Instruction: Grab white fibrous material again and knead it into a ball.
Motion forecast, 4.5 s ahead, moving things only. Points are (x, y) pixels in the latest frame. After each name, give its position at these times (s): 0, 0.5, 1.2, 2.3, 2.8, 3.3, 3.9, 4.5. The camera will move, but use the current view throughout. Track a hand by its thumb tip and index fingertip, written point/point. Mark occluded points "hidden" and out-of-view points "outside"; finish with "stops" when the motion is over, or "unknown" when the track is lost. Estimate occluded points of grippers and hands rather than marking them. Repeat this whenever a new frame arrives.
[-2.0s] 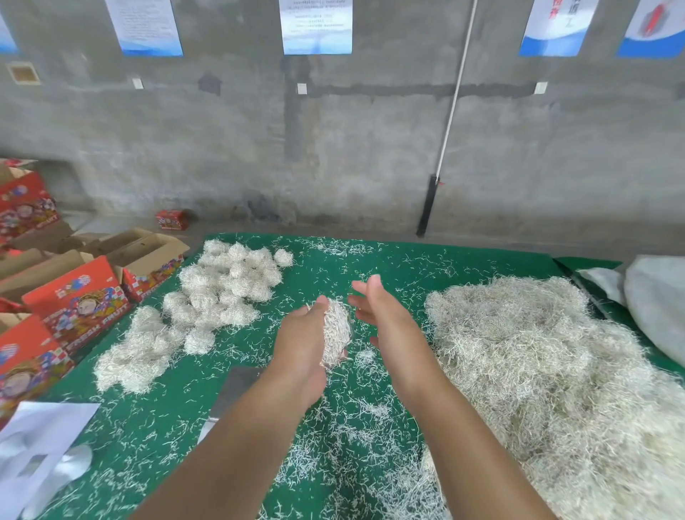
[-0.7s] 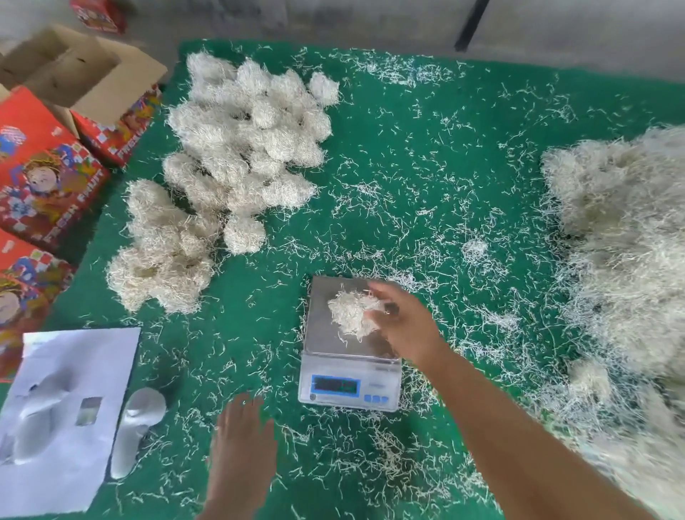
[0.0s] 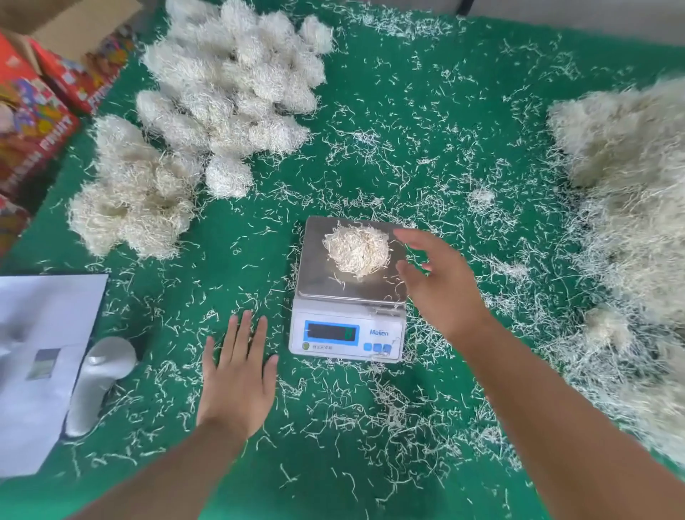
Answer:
white fiber ball: (356, 250) (356, 250) (330, 223) hidden (239, 106) stops
right hand: (401, 263)/(393, 230) (401, 283)/(396, 256) (328, 239)/(336, 199) unknown

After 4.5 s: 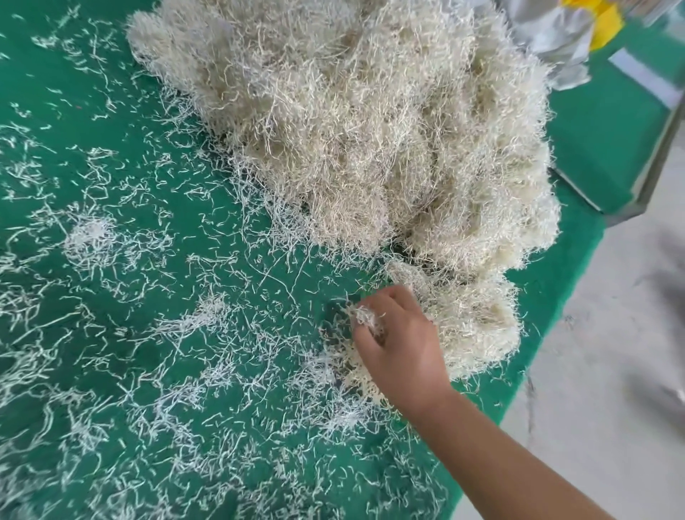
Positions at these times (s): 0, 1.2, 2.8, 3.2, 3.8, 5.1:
white fiber ball: hidden hidden hidden outside (538, 517) outside

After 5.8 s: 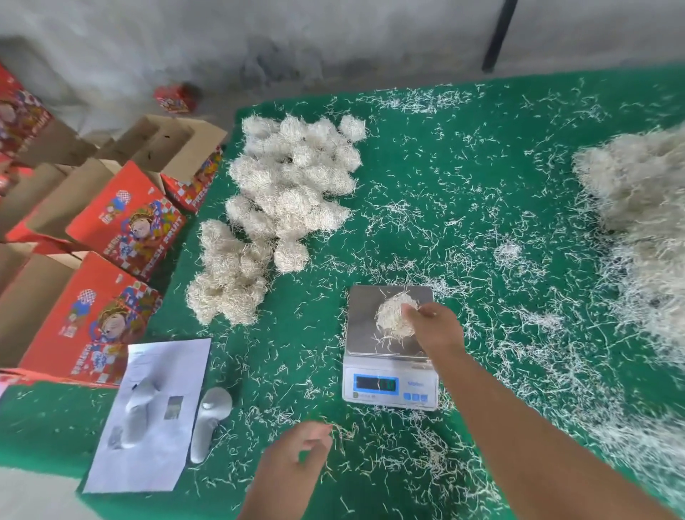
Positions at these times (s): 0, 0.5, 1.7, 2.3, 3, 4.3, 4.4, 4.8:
small white fiber ball: hidden hidden hidden (635, 465) (678, 411) outside outside outside
loose white fiber clump: (648, 450) (648, 450) (680, 455) (591, 429) outside stops
left hand: (330, 437)/(336, 426) (351, 414)/(359, 414) (537, 511)/(533, 504) (627, 483)/(600, 440) outside outside outside outside
right hand: (406, 305)/(413, 323) (471, 365)/(468, 365) (648, 451)/(651, 464) outside (671, 393)/(630, 394) outside outside outside

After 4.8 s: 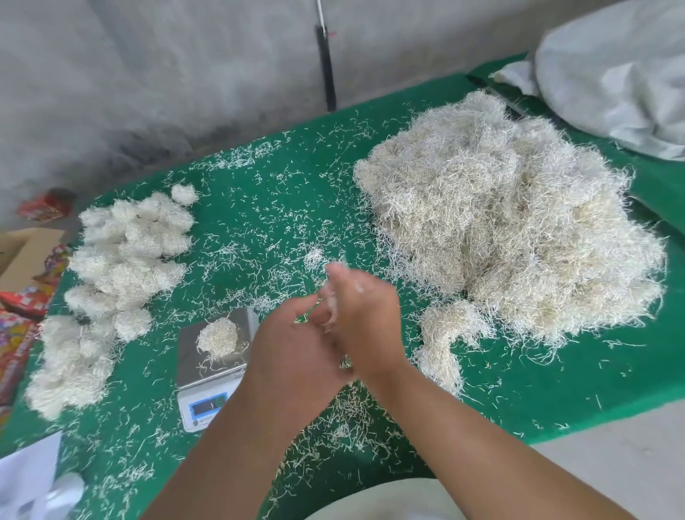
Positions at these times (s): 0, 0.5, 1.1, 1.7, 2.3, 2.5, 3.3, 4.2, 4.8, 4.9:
small white fiber ball: (330, 308) (344, 326) (233, 343) (161, 353) (187, 346) stops
left hand: (338, 309)/(340, 305) (338, 316)/(353, 308) (262, 312)/(272, 343) (163, 358)/(160, 356) (154, 374)/(157, 360) (129, 421)/(134, 409) (143, 455)/(146, 447) (254, 450)/(217, 429) (307, 445)/(298, 439) (308, 444)/(309, 441)
right hand: (333, 264)/(327, 302) (345, 302)/(337, 317) (323, 350)/(326, 314) (314, 415)/(318, 409) (279, 405)/(284, 405) (242, 405)/(249, 407) (263, 414)/(264, 417) (360, 442)/(382, 405) (429, 459)/(436, 431) (435, 457)/(443, 432)

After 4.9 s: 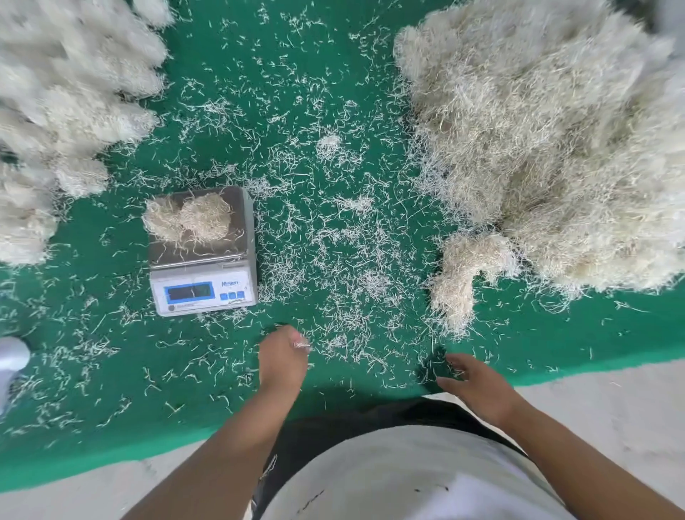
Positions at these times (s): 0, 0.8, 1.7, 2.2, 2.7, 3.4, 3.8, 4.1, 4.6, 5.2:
loose white fiber clump: (464, 272) (466, 271) (418, 278) (468, 234) (458, 250) stops
small tuft of white fibers: hidden hidden (382, 281) (331, 275) (237, 198) hidden hidden hidden hidden hidden
left hand: (302, 348)/(305, 346) (336, 257)/(338, 234) (393, 287)/(381, 297) (332, 273)/(331, 279) (230, 206)/(234, 202) (116, 246)/(132, 241) (121, 368)/(135, 368) (116, 384)/(125, 381) (133, 371)/(135, 344) (155, 370)/(166, 354)
right hand: (437, 380)/(444, 358) (440, 317)/(440, 301) (395, 273)/(396, 291) (467, 207)/(472, 236) (437, 282)/(459, 272) (435, 299)/(444, 291) (389, 319)/(389, 306) (363, 324)/(362, 309) (377, 325)/(375, 312) (353, 304)/(372, 267)

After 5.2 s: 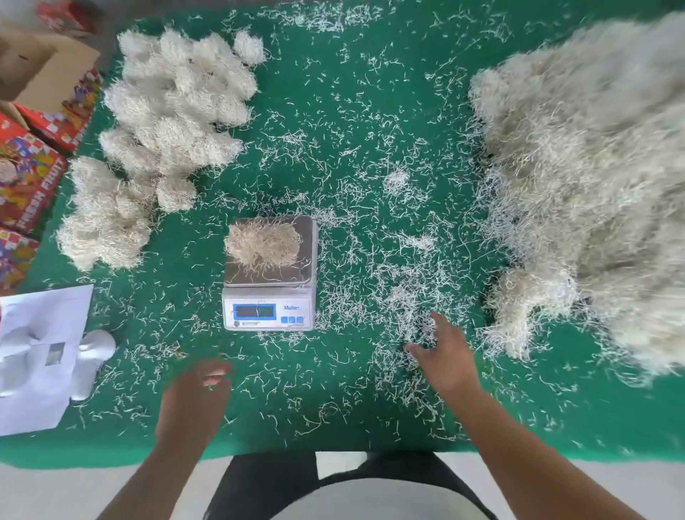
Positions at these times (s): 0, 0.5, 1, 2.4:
pinch of white fiber strands: (404, 299) (397, 296) (329, 216) hidden
left hand: (221, 385)/(233, 372) (197, 407)/(206, 399) (163, 369)/(171, 362) (157, 361)/(163, 348)
right hand: (409, 346)/(431, 310) (410, 305)/(405, 300) (337, 229)/(335, 219) (351, 278)/(344, 275)

